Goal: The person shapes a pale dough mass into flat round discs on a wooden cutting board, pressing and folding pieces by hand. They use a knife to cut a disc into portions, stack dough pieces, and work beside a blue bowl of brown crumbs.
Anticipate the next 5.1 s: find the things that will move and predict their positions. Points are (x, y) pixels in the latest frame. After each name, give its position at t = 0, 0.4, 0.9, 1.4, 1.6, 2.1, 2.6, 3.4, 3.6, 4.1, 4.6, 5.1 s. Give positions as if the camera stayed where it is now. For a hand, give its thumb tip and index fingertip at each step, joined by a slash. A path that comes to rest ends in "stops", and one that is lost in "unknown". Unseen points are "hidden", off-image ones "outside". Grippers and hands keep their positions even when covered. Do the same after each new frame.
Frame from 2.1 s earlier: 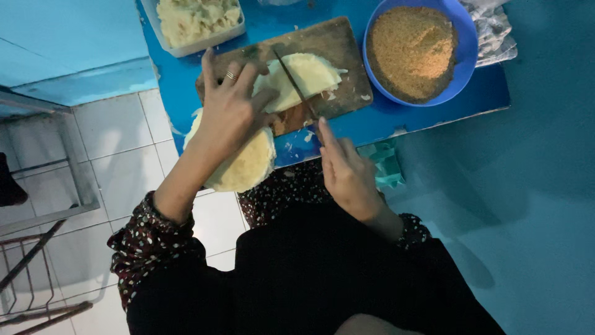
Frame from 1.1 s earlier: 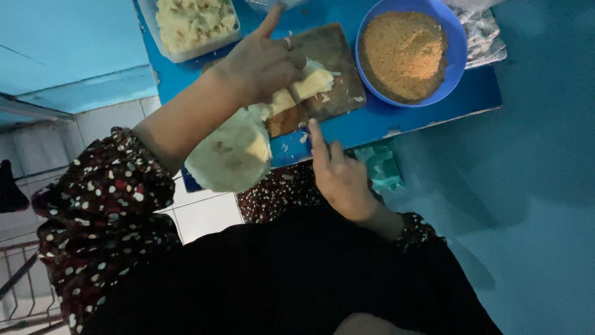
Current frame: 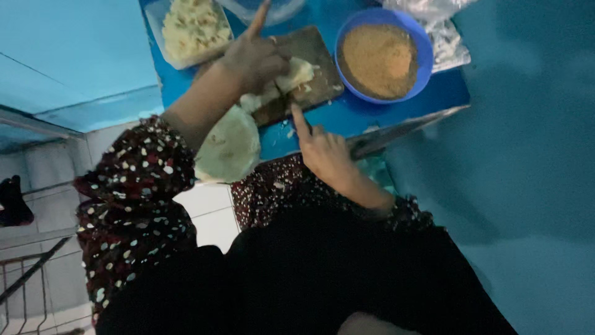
kitchen knife with dark handle: (287, 99) (292, 103) (312, 124) (482, 102) (457, 79) (429, 64) (427, 64) (428, 66) (427, 69) (443, 57) (432, 61) (435, 64)
quarter wedge of layered dough: (258, 97) (259, 98) (260, 96) (254, 88) (249, 86) (247, 77) (275, 79) outside outside outside outside outside
quarter wedge of layered dough: (297, 73) (297, 73) (297, 73) (297, 73) (297, 73) (297, 73) (293, 74) outside outside outside outside outside
left hand: (256, 82)/(271, 76) (262, 68)/(271, 76) (258, 68)/(281, 61) (241, 92)/(256, 68) (236, 91)/(223, 70) (241, 91)/(228, 69) (267, 83)/(259, 60) outside outside (369, 12)/outside outside outside
right hand: (306, 135)/(293, 101) (312, 143)/(297, 109) (341, 164)/(333, 132) (470, 134)/(489, 116) (438, 96)/(461, 75) (410, 92)/(430, 65) (406, 97)/(424, 70) (395, 110)/(415, 81) (396, 112)/(416, 85) (413, 104)/(434, 74) (408, 98)/(440, 68) (416, 96)/(442, 70)

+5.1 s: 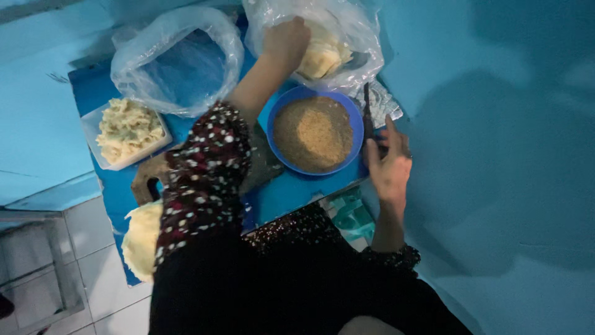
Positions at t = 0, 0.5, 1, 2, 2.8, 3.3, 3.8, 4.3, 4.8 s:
wooden cutting board: (249, 158) (249, 158) (249, 158) (216, 147) (193, 114) (202, 149) (212, 163) (223, 157) (218, 160)
stack of round dough wrappers: (145, 240) (145, 240) (173, 232) (189, 250) (198, 216) (297, 165) (221, 192) (246, 131) (199, 207)
left hand: (300, 40)/(306, 32) (179, 197)/(187, 167) (188, 235)/(170, 230) (188, 191)/(179, 169) (128, 138)/(121, 127) (173, 192)/(163, 164) (187, 215)/(193, 191) (197, 211)/(186, 188) (205, 203)/(220, 181)
right hand: (371, 142)/(389, 116) (362, 133)/(375, 113) (184, 221)/(147, 187) (220, 213)/(203, 173) (222, 179)/(221, 149) (325, 140)/(348, 109) (263, 160)/(281, 118) (264, 110)/(268, 76) (226, 180)/(218, 140)

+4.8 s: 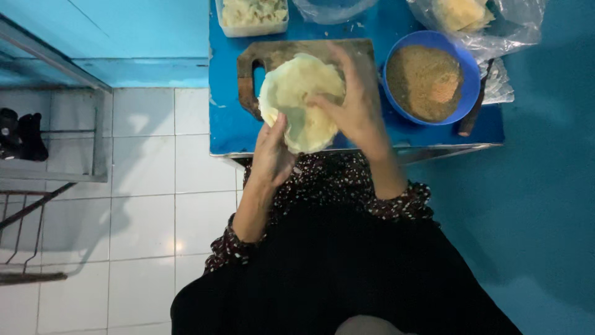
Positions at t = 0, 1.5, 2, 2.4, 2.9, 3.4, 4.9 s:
stack of round dough wrappers: (302, 102) (313, 112) (313, 112) (309, 112) (305, 116) (305, 115) (220, 121)
thin round dough wrapper: hidden hidden hidden (311, 117) (318, 126) (320, 119) (318, 75)
left hand: (278, 116)/(293, 103) (301, 132)/(308, 123) (302, 132)/(310, 122) (299, 128)/(295, 117) (295, 125)/(298, 119) (302, 134)/(297, 123) (200, 125)/(193, 112)
right hand: (312, 99)/(328, 53) (316, 134)/(315, 127) (318, 128)/(328, 109) (315, 123)/(315, 124) (330, 117)/(326, 114) (312, 132)/(319, 121) (320, 104)/(312, 93)

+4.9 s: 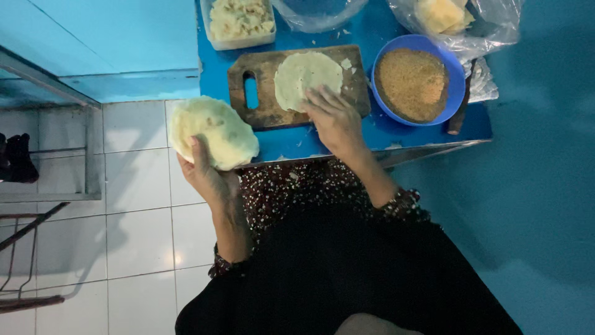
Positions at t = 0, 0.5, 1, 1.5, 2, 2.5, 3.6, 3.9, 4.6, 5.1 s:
stack of round dough wrappers: (213, 133) (270, 118) (283, 126) (280, 130) (261, 140) (206, 154) (214, 149) (212, 149) (220, 144) (249, 134)
thin round dough wrapper: hidden hidden (299, 143) (308, 127) (326, 122) (306, 76) (305, 82) stops
left hand: (193, 138)/(185, 126) (248, 129)/(261, 122) (278, 135)/(276, 123) (269, 140)/(266, 125) (231, 143)/(231, 128) (180, 157)/(180, 140) (191, 149)/(192, 131) (188, 149)/(189, 132) (198, 142)/(201, 126) (227, 127)/(231, 110)
right hand: (312, 110)/(303, 100) (288, 136)/(287, 125) (307, 130)/(308, 125) (318, 120)/(314, 108) (358, 110)/(335, 103) (325, 91)/(315, 82) (323, 79)/(329, 66) (329, 80)/(336, 64) (291, 99)/(296, 94) (300, 86)/(295, 74)

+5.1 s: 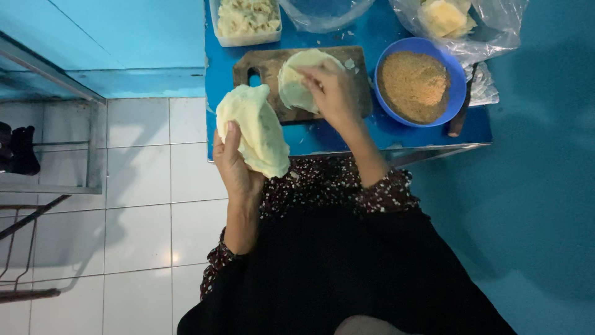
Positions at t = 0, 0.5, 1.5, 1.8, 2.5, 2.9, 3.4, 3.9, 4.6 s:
stack of round dough wrappers: (252, 130) (249, 135) (248, 136) (250, 135) (278, 117) (286, 125) (215, 131) (223, 132) (237, 125)
thin round dough wrapper: hidden hidden hidden hidden hidden (305, 127) (391, 82) (316, 76) (314, 78)
left hand: (231, 123)/(235, 106) (230, 128)/(233, 114) (231, 128)/(235, 116) (232, 128)/(236, 115) (269, 120)/(270, 107) (285, 130)/(281, 121) (200, 137)/(195, 123) (207, 137)/(204, 124) (221, 129)/(214, 113)
right hand: (304, 86)/(299, 74) (309, 57)/(308, 50) (318, 46)/(319, 45) (325, 49)/(325, 39) (297, 127)/(297, 117) (317, 119)/(306, 109) (402, 66)/(393, 56) (314, 92)/(314, 87) (308, 116)/(310, 92)

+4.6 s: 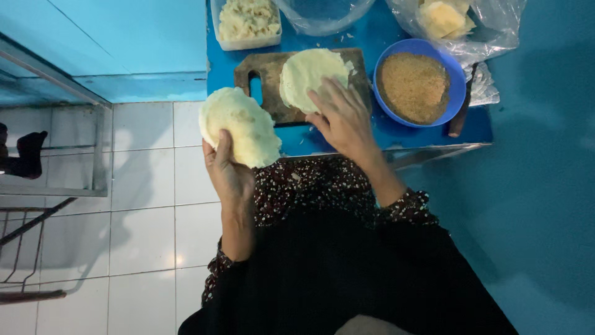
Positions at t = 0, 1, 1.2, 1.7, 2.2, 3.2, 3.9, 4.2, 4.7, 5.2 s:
stack of round dough wrappers: (239, 128) (282, 111) (281, 113) (280, 119) (279, 122) (288, 135) (227, 142) (233, 143) (237, 137) (238, 136)
thin round dough wrapper: hidden hidden hidden hidden hidden (310, 146) (369, 52) (315, 77) stops
left hand: (222, 131)/(216, 115) (270, 127)/(266, 106) (288, 132)/(270, 111) (288, 137)/(273, 118) (283, 142)/(275, 126) (278, 143)/(278, 136) (202, 155)/(205, 141) (207, 153)/(210, 142) (213, 146)/(216, 136) (215, 145)/(218, 137)
right hand: (308, 118)/(311, 94) (302, 124)/(300, 117) (302, 129)/(300, 122) (304, 131)/(298, 125) (301, 136)/(298, 129) (312, 125)/(302, 116) (371, 42)/(379, 27) (315, 101)/(314, 96) (351, 67)/(352, 63) (340, 68)/(347, 60)

